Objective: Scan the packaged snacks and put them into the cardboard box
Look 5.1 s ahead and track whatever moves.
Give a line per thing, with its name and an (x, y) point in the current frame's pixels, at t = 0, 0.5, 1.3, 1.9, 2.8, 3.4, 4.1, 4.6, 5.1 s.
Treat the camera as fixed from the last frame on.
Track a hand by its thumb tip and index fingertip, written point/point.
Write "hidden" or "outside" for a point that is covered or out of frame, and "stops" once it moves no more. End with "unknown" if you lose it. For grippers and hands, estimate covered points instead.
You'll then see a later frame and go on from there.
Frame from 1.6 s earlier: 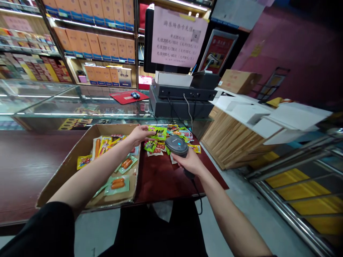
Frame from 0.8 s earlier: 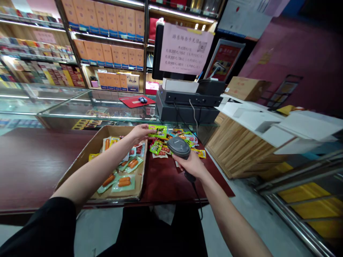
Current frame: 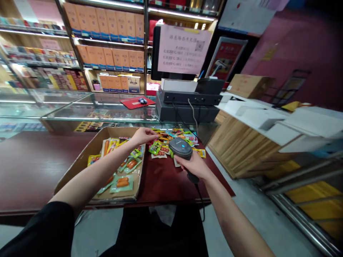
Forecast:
gray handheld barcode scanner: (181, 148) (200, 155) (191, 155) (188, 153) (190, 155) (173, 150) (219, 158) (233, 164) (207, 159)
green snack packet: (155, 148) (155, 151) (166, 135) (167, 135) (164, 133) (124, 148) stops
long yellow snack packet: hidden hidden hidden hidden hidden hidden hidden (189, 150) (169, 142)
left hand: (160, 137)/(157, 137) (161, 151)/(163, 148) (166, 132)/(162, 132) (166, 132)/(161, 132) (163, 129)/(159, 129) (119, 126)/(116, 128) (189, 147)/(185, 145) (189, 156)/(189, 151) (167, 142)/(164, 140)
right hand: (173, 156)/(179, 161) (192, 161)/(193, 164) (183, 163)/(185, 167) (179, 162)/(183, 166) (181, 163)/(183, 166) (165, 158)/(170, 162) (208, 163)/(214, 174) (222, 169)/(228, 183) (196, 165)/(197, 168)

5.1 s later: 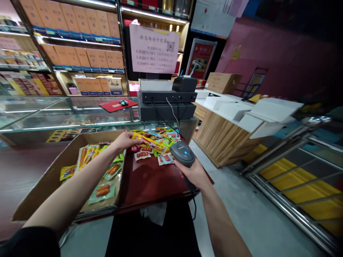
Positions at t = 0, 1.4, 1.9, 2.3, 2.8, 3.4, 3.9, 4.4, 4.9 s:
gray handheld barcode scanner: (183, 153) (167, 154) (152, 148) (159, 147) (191, 152) (196, 156) (167, 153) (158, 154) (157, 154)
long yellow snack packet: (150, 141) (135, 131) (90, 147) (88, 159) stops
small yellow sausage packet: hidden hidden hidden hidden (164, 151) (164, 150) (139, 138) (140, 139) (141, 141)
left hand: (145, 142)/(143, 140) (125, 133)/(125, 131) (66, 133)/(69, 135) (99, 133)/(98, 137) (166, 147)/(161, 146) (165, 155)/(166, 151) (141, 143)/(140, 138) (142, 140)/(140, 138) (142, 143)/(136, 139)
right hand: (173, 161)/(175, 163) (159, 162)/(161, 157) (146, 159)/(147, 156) (152, 157)/(154, 152) (183, 159)/(184, 152) (189, 163)/(189, 156) (161, 162)/(161, 154) (153, 164)/(154, 158) (151, 164)/(152, 155)

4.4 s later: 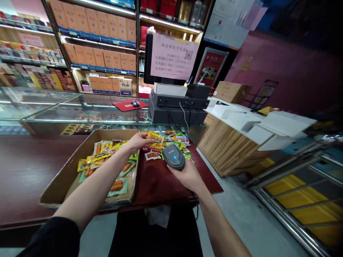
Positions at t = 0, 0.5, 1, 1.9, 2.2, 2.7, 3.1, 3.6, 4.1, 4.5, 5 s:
gray handheld barcode scanner: (174, 156) (173, 156) (171, 157) (174, 155) (201, 161) (208, 169) (198, 171) (189, 169) (189, 168) (189, 167) (188, 164)
small yellow sausage packet: (155, 140) (156, 142) (153, 141) hidden hidden (88, 185) stops
light blue sausage packet: (174, 164) (174, 164) (174, 164) (174, 164) (174, 164) (176, 165) (175, 152) (173, 150) (175, 150) (175, 150) (170, 141)
left hand: (158, 141)/(155, 139) (159, 144)/(151, 140) (156, 143)/(148, 138) (150, 140)/(144, 142) (177, 157)/(176, 154) (170, 167)/(181, 166) (178, 155)/(175, 153) (177, 152)/(176, 148) (177, 150)/(173, 147) (177, 152)/(172, 148) (171, 143)/(166, 140)
right hand: (168, 165)/(168, 159) (167, 165)/(167, 157) (165, 166)/(165, 159) (168, 164)/(168, 158) (195, 167)/(195, 161) (201, 175)/(200, 167) (192, 178)/(191, 173) (183, 177)/(182, 171) (184, 176)/(183, 172) (184, 172)/(184, 171) (181, 171)/(180, 167)

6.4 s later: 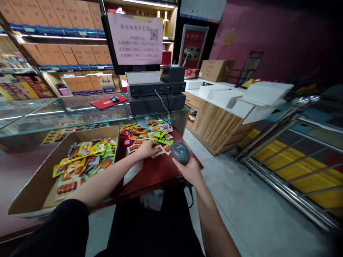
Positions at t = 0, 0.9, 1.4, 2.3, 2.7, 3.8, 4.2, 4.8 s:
gray handheld barcode scanner: hidden (174, 155) (169, 156) (160, 153) (137, 151) (172, 154) (183, 156) (167, 155)
small yellow sausage packet: (157, 151) (150, 141) (154, 142) (129, 132) (75, 152) hidden hidden hidden
small yellow sausage packet: (167, 148) (167, 148) (167, 148) (167, 148) (167, 148) (171, 148) (167, 143) (131, 145)
left hand: (161, 151)/(160, 147) (152, 142)/(154, 139) (156, 142)/(151, 140) (130, 131)/(125, 130) (64, 134)/(66, 139) (172, 155)/(169, 148) (162, 150)/(165, 146) (131, 146)/(131, 145)

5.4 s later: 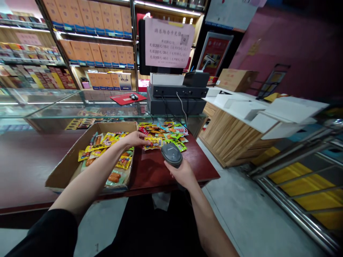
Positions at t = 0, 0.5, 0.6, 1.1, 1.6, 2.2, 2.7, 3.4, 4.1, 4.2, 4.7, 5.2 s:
gray handheld barcode scanner: (171, 154) (160, 152) (156, 153) (159, 152) (197, 157) (193, 157) (190, 158) (179, 155) (163, 148) (154, 146) (162, 138) (186, 134)
small yellow sausage packet: (153, 143) (118, 134) (110, 139) (119, 164) stops
green snack packet: hidden hidden hidden (169, 145) (169, 145) (164, 149) (163, 152) (164, 139) (133, 130) (115, 131) (121, 141) hidden
left hand: (153, 146)/(152, 143) (115, 138)/(117, 135) (103, 143)/(105, 140) (123, 143)/(123, 143) (172, 138)/(174, 135) (167, 148)/(169, 139) (164, 152)/(162, 148) (164, 142)/(161, 138) (131, 132)/(128, 129) (114, 130)/(111, 129) (147, 125)/(145, 127) (166, 129)/(166, 126)
right hand: (165, 161)/(167, 160) (154, 161)/(156, 159) (150, 161)/(152, 159) (153, 161)/(155, 158) (190, 163)/(190, 161) (186, 162)/(186, 160) (183, 164)/(184, 163) (173, 162)/(174, 161) (157, 156)/(158, 153) (149, 155)/(149, 151) (157, 144)/(158, 140) (181, 139)/(182, 133)

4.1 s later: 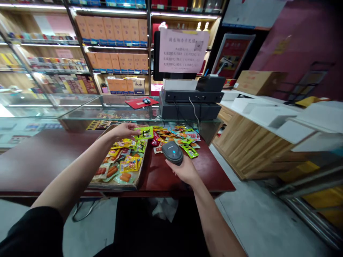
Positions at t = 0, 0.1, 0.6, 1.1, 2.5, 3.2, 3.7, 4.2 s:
gray handheld barcode scanner: (173, 152) (164, 150) (172, 142) (197, 140) (174, 148) (163, 149) (172, 147) (214, 156)
green snack packet: (145, 133) (129, 133) (134, 143) hidden hidden hidden hidden hidden
blue snack packet: hidden hidden (174, 129) (178, 128) (159, 134) (126, 132) hidden hidden
left hand: (143, 135)/(140, 132) (128, 132)/(125, 131) (159, 129)/(156, 131) (177, 133)/(177, 130) (160, 137)/(157, 134) (126, 128)/(124, 130) (149, 131)/(146, 135) (196, 151)/(196, 151)
right hand: (167, 160)/(168, 157) (159, 158)/(159, 155) (167, 148)/(168, 144) (192, 144)/(193, 138) (167, 155)/(169, 152) (157, 156)/(159, 153) (165, 153)/(167, 150) (206, 160)/(206, 156)

